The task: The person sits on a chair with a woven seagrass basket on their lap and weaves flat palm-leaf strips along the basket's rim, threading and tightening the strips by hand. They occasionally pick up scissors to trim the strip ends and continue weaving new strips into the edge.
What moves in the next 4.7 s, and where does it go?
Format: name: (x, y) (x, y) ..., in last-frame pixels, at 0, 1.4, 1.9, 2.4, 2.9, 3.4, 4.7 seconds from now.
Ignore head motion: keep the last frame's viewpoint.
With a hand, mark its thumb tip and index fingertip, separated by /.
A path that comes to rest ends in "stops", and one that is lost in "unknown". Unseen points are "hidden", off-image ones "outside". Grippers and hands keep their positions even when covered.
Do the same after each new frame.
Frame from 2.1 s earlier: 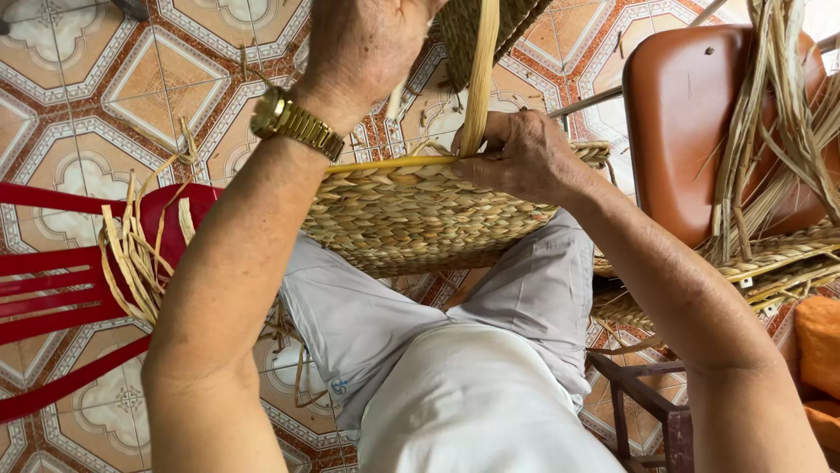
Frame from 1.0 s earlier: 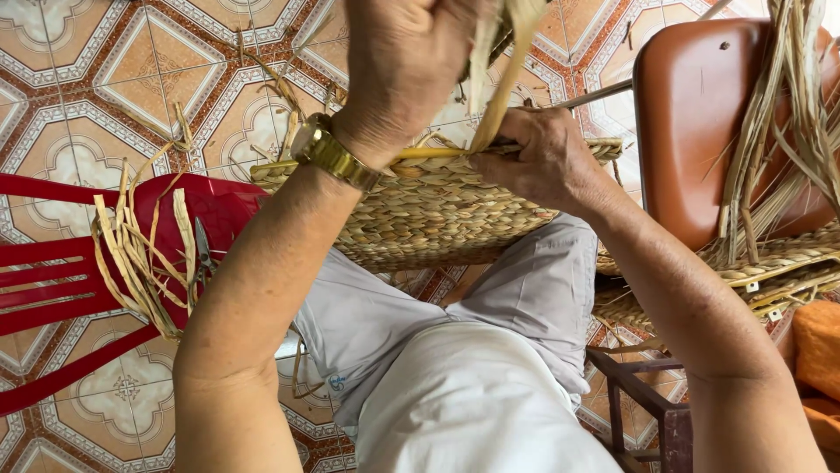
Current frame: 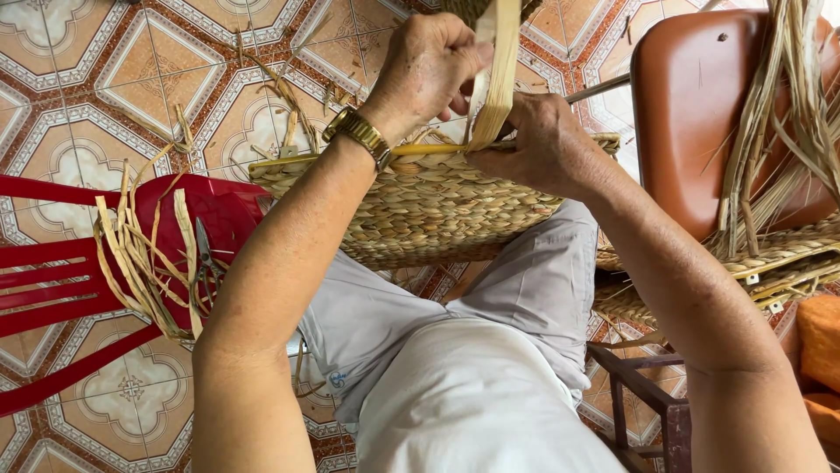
flat pale palm-leaf strip: (503, 59) (519, 56) (516, 70) (509, 65) (514, 71) (514, 73) (461, 208)
left hand: (486, 47)/(479, 62) (465, 58)/(460, 73) (472, 79)/(473, 90) (465, 83)/(464, 83) (462, 157)/(460, 146) (469, 153)/(467, 154) (449, 230)/(450, 240)
right hand: (475, 162)/(484, 132) (479, 163)/(482, 138) (478, 163)/(487, 137) (482, 158)/(476, 130) (481, 156)/(476, 134) (481, 160)/(478, 141) (487, 168)/(495, 164)

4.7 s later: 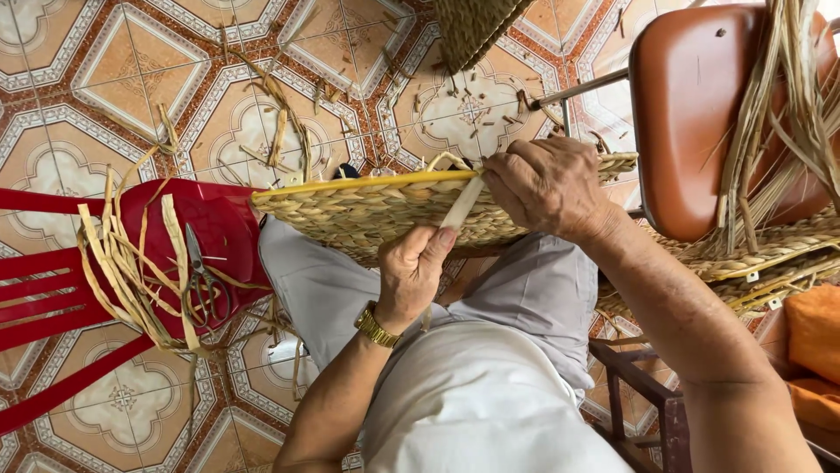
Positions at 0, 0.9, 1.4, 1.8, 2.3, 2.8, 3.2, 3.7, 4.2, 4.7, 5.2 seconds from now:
woven seagrass basket panel with yellow rim: (440, 210) (434, 219) (433, 212) (424, 217) (424, 223) (431, 228) (430, 234) (444, 226) (440, 225) stops
flat pale palm-leaf strip: (461, 210) (445, 246) (453, 239) (452, 250) (461, 285) (470, 307) (477, 312) (485, 309) (466, 302) (457, 119) hidden
left hand: (449, 234)/(450, 243) (436, 271)/(425, 226) (447, 269)/(446, 244) (450, 286)/(449, 261) (439, 301)/(434, 265) (434, 199)/(461, 171) (451, 215)/(465, 196) (435, 205)/(444, 173) (491, 264)/(486, 251) (438, 10)/(447, 30) unknown
right hand: (488, 170)/(496, 165) (486, 185)/(490, 170) (481, 176)/(478, 166) (473, 185)/(473, 173) (468, 210)/(461, 189) (478, 236)/(466, 199) (479, 225)/(470, 210) (482, 213)/(473, 201) (489, 228)/(467, 198) (466, 224)/(479, 207) (466, 223)/(472, 204)

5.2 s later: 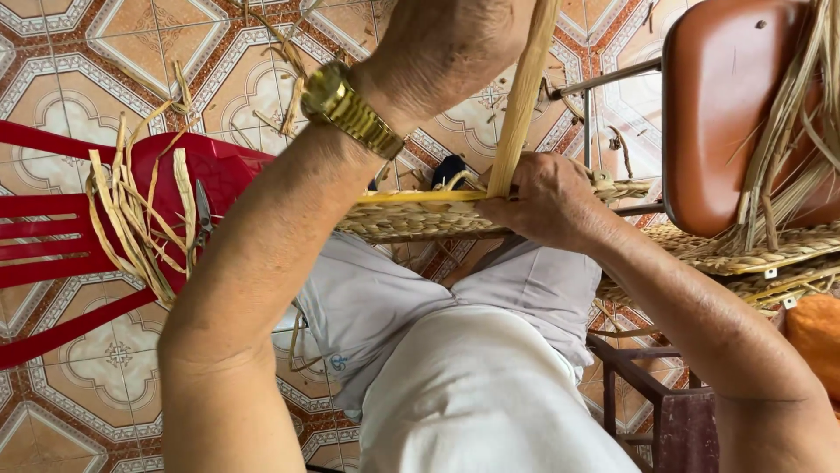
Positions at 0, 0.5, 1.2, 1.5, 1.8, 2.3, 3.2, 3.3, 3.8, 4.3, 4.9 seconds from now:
woven seagrass basket panel with yellow rim: (453, 214) (455, 212) (461, 207) (465, 206) (465, 205) (469, 198) (468, 199) (465, 205) (454, 206) (449, 197) (447, 204)
flat pale palm-leaf strip: hidden hidden (505, 96) (505, 111) (502, 113) (501, 96) (470, 276) (454, 280) (456, 217) (445, 212) (443, 206)
right hand: (483, 211)/(490, 193) (482, 206)/(504, 191) (482, 194)/(502, 175) (484, 189)/(498, 159) (485, 192)/(498, 173) (482, 190)/(490, 160) (502, 161)/(510, 125) (500, 167)/(501, 156) (485, 196)/(496, 169) (479, 202)/(488, 175) (509, 199)/(529, 183)

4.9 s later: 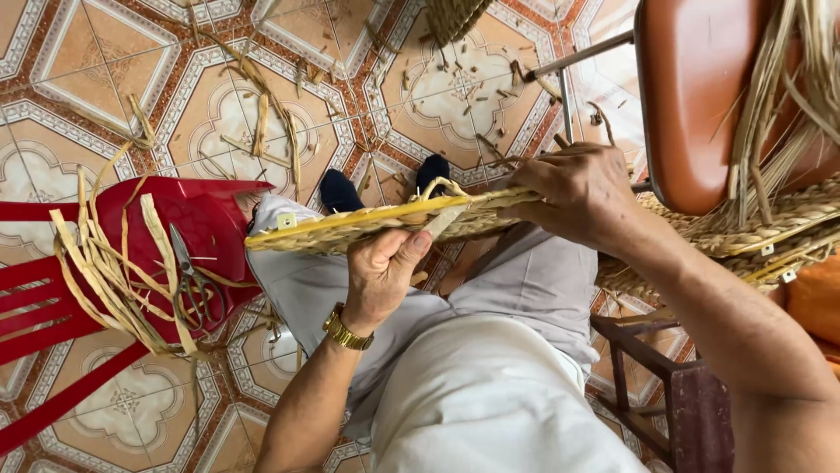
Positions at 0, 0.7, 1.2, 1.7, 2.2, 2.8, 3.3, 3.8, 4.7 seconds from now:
flat pale palm-leaf strip: (437, 225) (437, 228) (436, 224) (436, 237) (266, 343) (517, 246) (391, 88) (370, 86) (393, 80)
left hand: (425, 236)/(425, 249) (423, 243)/(422, 249) (421, 240)/(421, 253) (423, 260)/(432, 277) outside (442, 160)/(441, 116) outside outside outside
right hand: (505, 207)/(523, 188) (540, 194)/(542, 170) (522, 190)/(525, 174) (472, 205)/(478, 199) (458, 197)/(455, 187) (458, 162)/(458, 164) (451, 193)/(461, 175) (463, 201)/(452, 153) (450, 189)/(449, 173)

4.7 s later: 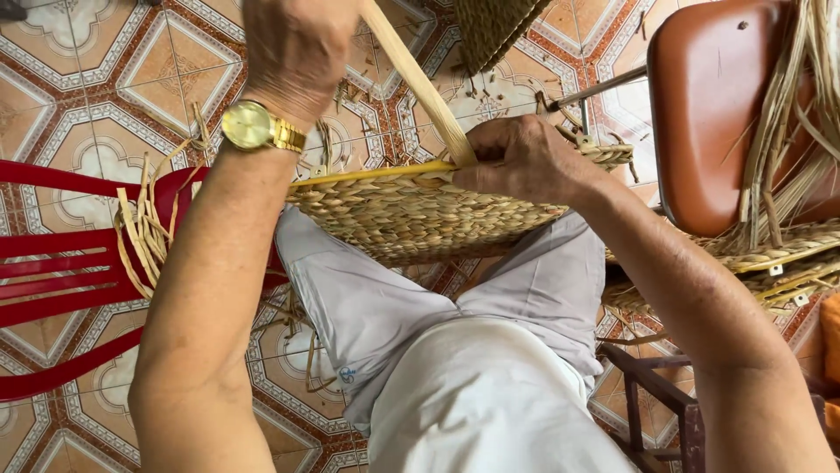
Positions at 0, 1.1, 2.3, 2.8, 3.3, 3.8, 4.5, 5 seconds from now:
flat pale palm-leaf strip: (417, 81) (470, 131) (470, 113) (481, 135) (471, 166) (468, 179) (459, 188) (424, 248)
left hand: outside (441, 138)/(431, 111) (436, 207)/(442, 179) (440, 202)/(443, 172) (446, 214)/(445, 187) (445, 193)/(439, 188) (447, 185)/(444, 188) (398, 320)/(396, 322)
right hand: (460, 181)/(462, 170) (463, 150)/(476, 165) (462, 155)/(473, 164) (474, 154)/(483, 163) (460, 184)/(458, 174) (448, 200)/(437, 175) (454, 191)/(440, 166) (450, 171)/(449, 169)

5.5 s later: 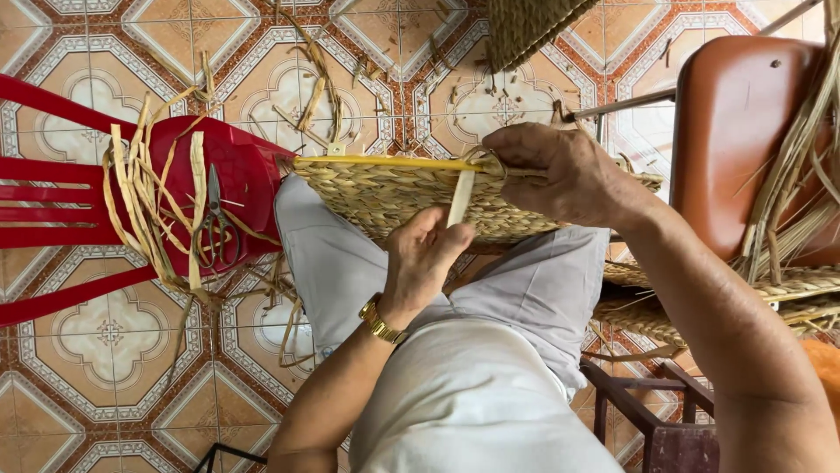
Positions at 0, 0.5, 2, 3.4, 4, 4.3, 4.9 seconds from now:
flat pale palm-leaf strip: (458, 210) (430, 206) (440, 77) (464, 117) (464, 127) (443, 133) (423, 223)
left hand: (458, 235)/(466, 217) (416, 211)/(424, 228) (411, 1)/outside (464, 97)/(447, 107) (426, 165)/(425, 131) (447, 204)/(446, 204) (397, 287)/(391, 283)
right hand: (503, 194)/(490, 139) (502, 205)/(504, 148) (463, 184)/(473, 160) (450, 173)/(480, 167) (463, 166)/(467, 179) (453, 143)/(456, 167) (471, 170)/(469, 162)

